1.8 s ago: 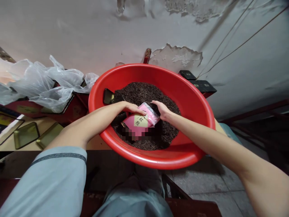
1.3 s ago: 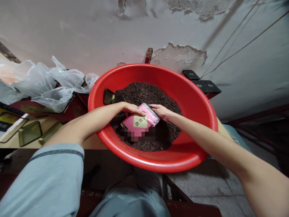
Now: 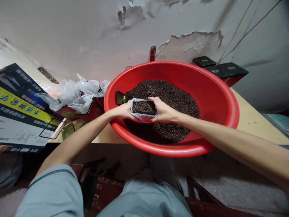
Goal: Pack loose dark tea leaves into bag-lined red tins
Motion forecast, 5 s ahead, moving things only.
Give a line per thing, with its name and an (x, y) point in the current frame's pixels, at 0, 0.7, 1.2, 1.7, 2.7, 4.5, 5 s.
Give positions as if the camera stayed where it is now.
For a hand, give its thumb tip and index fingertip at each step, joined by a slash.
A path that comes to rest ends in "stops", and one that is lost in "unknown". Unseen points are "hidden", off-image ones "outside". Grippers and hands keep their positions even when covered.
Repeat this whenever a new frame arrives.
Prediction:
red rectangular tea tin: (144, 112) (142, 115) (144, 116) (145, 115) (142, 117) (141, 106) (143, 115)
clear plastic liner bag: (144, 108) (142, 112) (144, 113) (146, 113) (141, 113) (138, 98) (140, 111)
left hand: (137, 124)/(143, 104) (133, 126)/(137, 107) (132, 125)/(137, 107) unknown
right hand: (151, 121)/(145, 100) (150, 122)/(144, 98) (151, 124)/(145, 98) (151, 126)/(145, 98) (158, 117)/(154, 103) unknown

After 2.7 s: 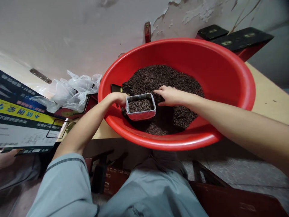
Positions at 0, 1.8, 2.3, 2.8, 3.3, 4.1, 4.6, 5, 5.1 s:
red rectangular tea tin: (141, 108) (138, 98) (142, 107) (142, 103) (143, 108) (140, 110) stops
clear plastic liner bag: (141, 105) (137, 90) (141, 103) (141, 98) (142, 104) (138, 108) stops
left hand: (124, 107)/(128, 106) (138, 104)/(138, 80) (141, 112)/(141, 89) (141, 111)/(144, 87) (141, 115)/(142, 92) (138, 85)/(135, 85) (137, 86)/(136, 85) stops

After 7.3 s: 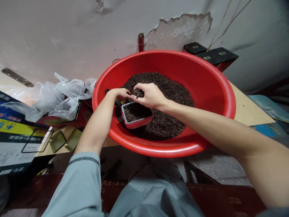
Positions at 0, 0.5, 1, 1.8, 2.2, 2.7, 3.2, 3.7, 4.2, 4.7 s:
black tin lid with gold inside: hidden hidden hidden (125, 101) (121, 99) (123, 97) (125, 95) (128, 92) (152, 99) (155, 101)
left hand: (130, 101)/(131, 98) (128, 101)/(130, 99) (127, 102)/(131, 99) (131, 101)/(131, 96) (117, 91)/(117, 88) (128, 101)/(125, 98) (123, 100)/(120, 96) (124, 92)/(123, 90) (132, 105)/(128, 103) (132, 104)/(125, 108)
right hand: (133, 96)/(134, 92) (129, 112)/(128, 107) (126, 114)/(124, 106) (132, 111)/(135, 111) (127, 125)/(118, 109) (126, 121)/(117, 105) (130, 125)/(118, 109) (136, 94)/(130, 75) (159, 106)/(151, 100) (137, 109)/(143, 110)

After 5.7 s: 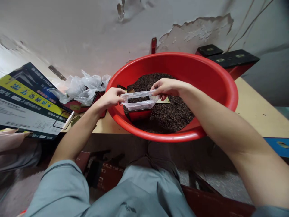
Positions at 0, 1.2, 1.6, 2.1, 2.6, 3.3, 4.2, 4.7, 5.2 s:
clear plastic liner bag: (140, 100) (139, 98) (139, 98) (138, 102) (137, 101) (135, 100) (132, 101) (137, 104) (135, 101)
left hand: (125, 103)/(128, 98) (123, 97)/(122, 102) (127, 106)/(126, 85) (120, 103)/(122, 107) (127, 100)/(121, 100) (128, 97)/(131, 94) (126, 96)/(127, 98) (127, 106)/(131, 104) (139, 104)/(141, 103)
right hand: (145, 97)/(149, 96) (154, 93)/(158, 94) (155, 100)/(146, 84) (163, 99)/(158, 103) (151, 101)/(163, 98) (151, 96)/(144, 95) (142, 105)/(133, 90) (161, 106)/(154, 101) (136, 112)/(138, 108)

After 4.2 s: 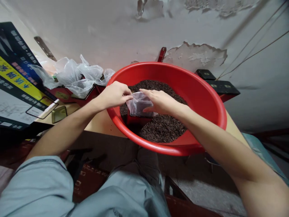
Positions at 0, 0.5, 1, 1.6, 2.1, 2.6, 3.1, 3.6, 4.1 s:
clear plastic liner bag: (140, 105) (144, 108) (144, 105) (143, 106) (140, 109) (141, 111) (144, 109) (140, 111) (142, 113)
left hand: (132, 98)/(131, 99) (129, 108)/(134, 106) (143, 108)/(145, 108) (140, 108)/(142, 105) (136, 121)/(141, 97) (138, 103)/(153, 102) (150, 123)/(139, 94) (131, 117)/(148, 92) (132, 111)/(151, 108)
right hand: (145, 110)/(138, 92) (163, 115)/(157, 108) (138, 116)/(141, 112) (145, 108)/(144, 109) (145, 107)/(143, 109) (146, 108)/(143, 114) (149, 107)/(145, 111) (149, 109)/(144, 115) (149, 110)/(143, 116)

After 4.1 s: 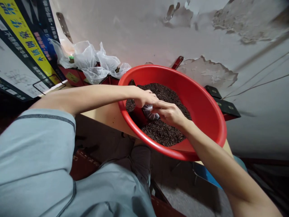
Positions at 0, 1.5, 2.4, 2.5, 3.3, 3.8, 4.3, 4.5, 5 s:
red rectangular tea tin: (144, 115) (144, 115) (144, 115) (144, 115) (144, 115) (144, 115) (144, 115) (144, 111) (139, 113)
black tin lid with gold inside: hidden hidden (161, 109) (161, 110) (159, 117) (162, 112) (161, 100) (150, 105) (143, 107)
left hand: (140, 108)/(158, 110) (145, 101)/(153, 106) (148, 126)/(150, 115) (148, 126)/(150, 114) (146, 110)/(147, 112) (146, 110)/(146, 112) (144, 111)/(145, 112) (137, 113)/(143, 116) (139, 107)/(142, 102)
right hand: (158, 110)/(150, 115) (156, 109)/(149, 112) (159, 114)/(162, 103) (159, 116)/(162, 104) (161, 127)/(158, 117) (161, 119)/(163, 108) (156, 107)/(160, 95) (146, 113)/(149, 99) (138, 116)/(146, 99)

